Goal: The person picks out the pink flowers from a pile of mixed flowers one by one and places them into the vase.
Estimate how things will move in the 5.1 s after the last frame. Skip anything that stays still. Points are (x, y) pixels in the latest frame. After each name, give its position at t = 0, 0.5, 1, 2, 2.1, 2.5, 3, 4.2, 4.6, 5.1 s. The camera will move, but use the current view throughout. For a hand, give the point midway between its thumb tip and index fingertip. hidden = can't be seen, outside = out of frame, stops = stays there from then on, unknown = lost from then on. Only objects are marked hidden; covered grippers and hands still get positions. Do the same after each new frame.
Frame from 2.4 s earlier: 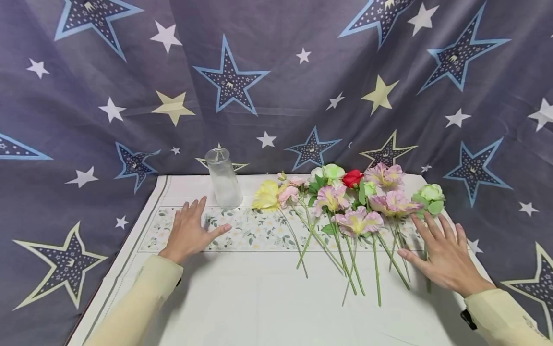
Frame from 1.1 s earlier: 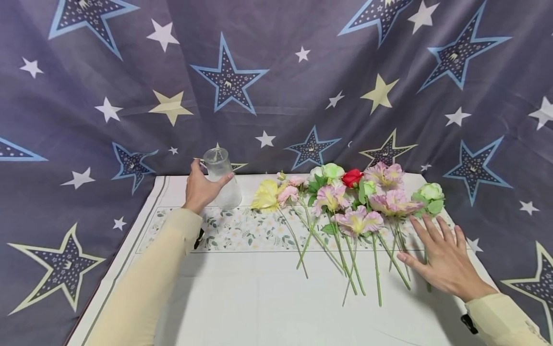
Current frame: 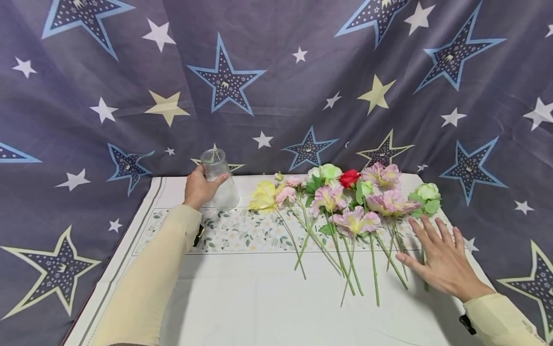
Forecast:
clear glass vase: (219, 180) (220, 183) (221, 186) (221, 200) (222, 201) (223, 208) stops
left hand: (212, 171) (212, 173) (212, 177) (213, 192) (214, 195) (215, 201) (214, 205) (230, 238) (242, 245) (252, 250)

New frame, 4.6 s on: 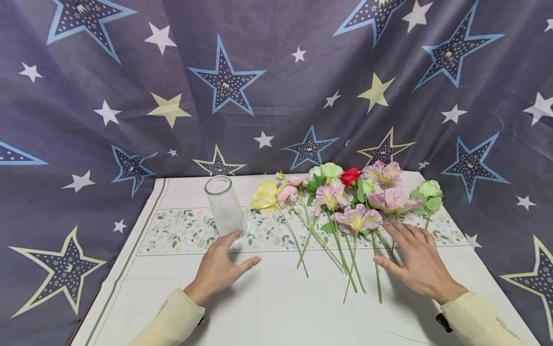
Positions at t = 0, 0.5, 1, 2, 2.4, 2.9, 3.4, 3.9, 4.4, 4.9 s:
light pink rose stem with two blooms and a bud: (289, 192) (289, 192) (289, 192) (289, 192) (289, 192) (292, 185) (293, 175) (294, 164) (305, 158) (287, 162)
left hand: (244, 243) (254, 248) (262, 252) (272, 261) unknown
right hand: (372, 239) (358, 239) (338, 241) (321, 254) (320, 255) (317, 253) (313, 252) (309, 252) (306, 256) (301, 259)

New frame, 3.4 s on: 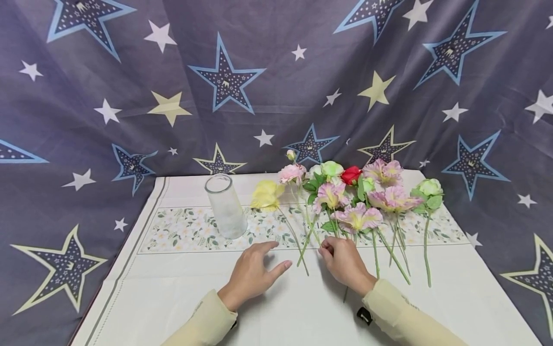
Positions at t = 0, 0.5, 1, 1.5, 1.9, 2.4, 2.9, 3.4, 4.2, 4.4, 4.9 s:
light pink rose stem with two blooms and a bud: (293, 174) (294, 162) (305, 156) (288, 161) (272, 165) (263, 168) (256, 163) (246, 154) (215, 128) (203, 121) (184, 100)
left hand: (278, 252) (285, 245) (295, 236) (300, 232) (295, 233) (291, 235) (284, 230) (273, 223) (244, 201) (238, 195) (222, 180)
right hand: (313, 250) (309, 251) (307, 255) (301, 258) (298, 257) (297, 257) (304, 251) (311, 250) stops

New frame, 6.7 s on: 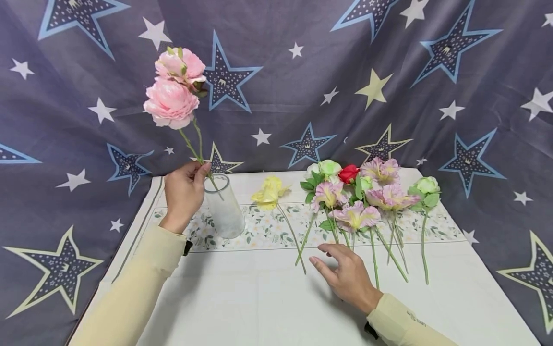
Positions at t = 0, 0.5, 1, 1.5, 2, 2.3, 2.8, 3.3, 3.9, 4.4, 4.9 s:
light pink rose stem with two blooms and a bud: (175, 98) (198, 110) (224, 146) stops
left hand: (203, 167) (207, 177) (207, 176) (205, 187) (205, 201) (213, 209) (226, 221) (242, 232) (254, 239) (259, 243) (262, 246)
right hand: (307, 252) (307, 252) (307, 251) (307, 251) (310, 246) (312, 243) (315, 243) (317, 242) (322, 241) (330, 244) (333, 249)

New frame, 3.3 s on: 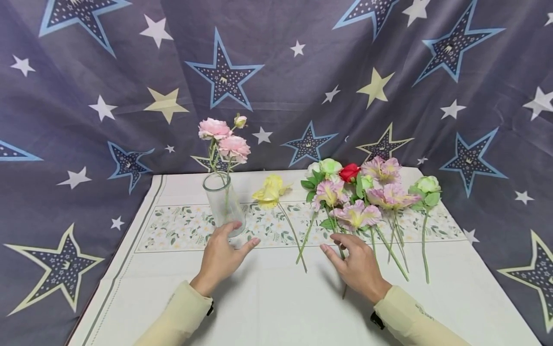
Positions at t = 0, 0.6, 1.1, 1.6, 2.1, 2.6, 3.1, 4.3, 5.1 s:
pink-purple flower with yellow center: (330, 193) (330, 193) (330, 193) (330, 193) (328, 192) (326, 187) (324, 181) (297, 187) (281, 193)
left hand: (243, 230) (255, 238) (260, 242) (263, 245) (263, 246) (264, 246) (265, 245) (280, 242) (290, 236)
right hand: (318, 241) (323, 240) (331, 242) (333, 248) (332, 246) (331, 240) (329, 236) (308, 248) (299, 254)

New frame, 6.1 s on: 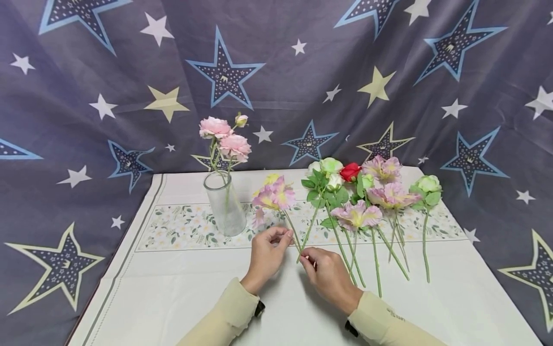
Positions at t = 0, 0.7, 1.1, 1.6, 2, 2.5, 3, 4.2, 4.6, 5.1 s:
pink-purple flower with yellow center: (272, 197) (262, 194) (252, 189) (234, 179) (220, 169) (199, 155) (183, 136) (158, 103) (180, 123) (195, 142)
left hand: (285, 233) (273, 227) (263, 221) (248, 210) unknown
right hand: (293, 257) (295, 249) (305, 247) (310, 244) stops

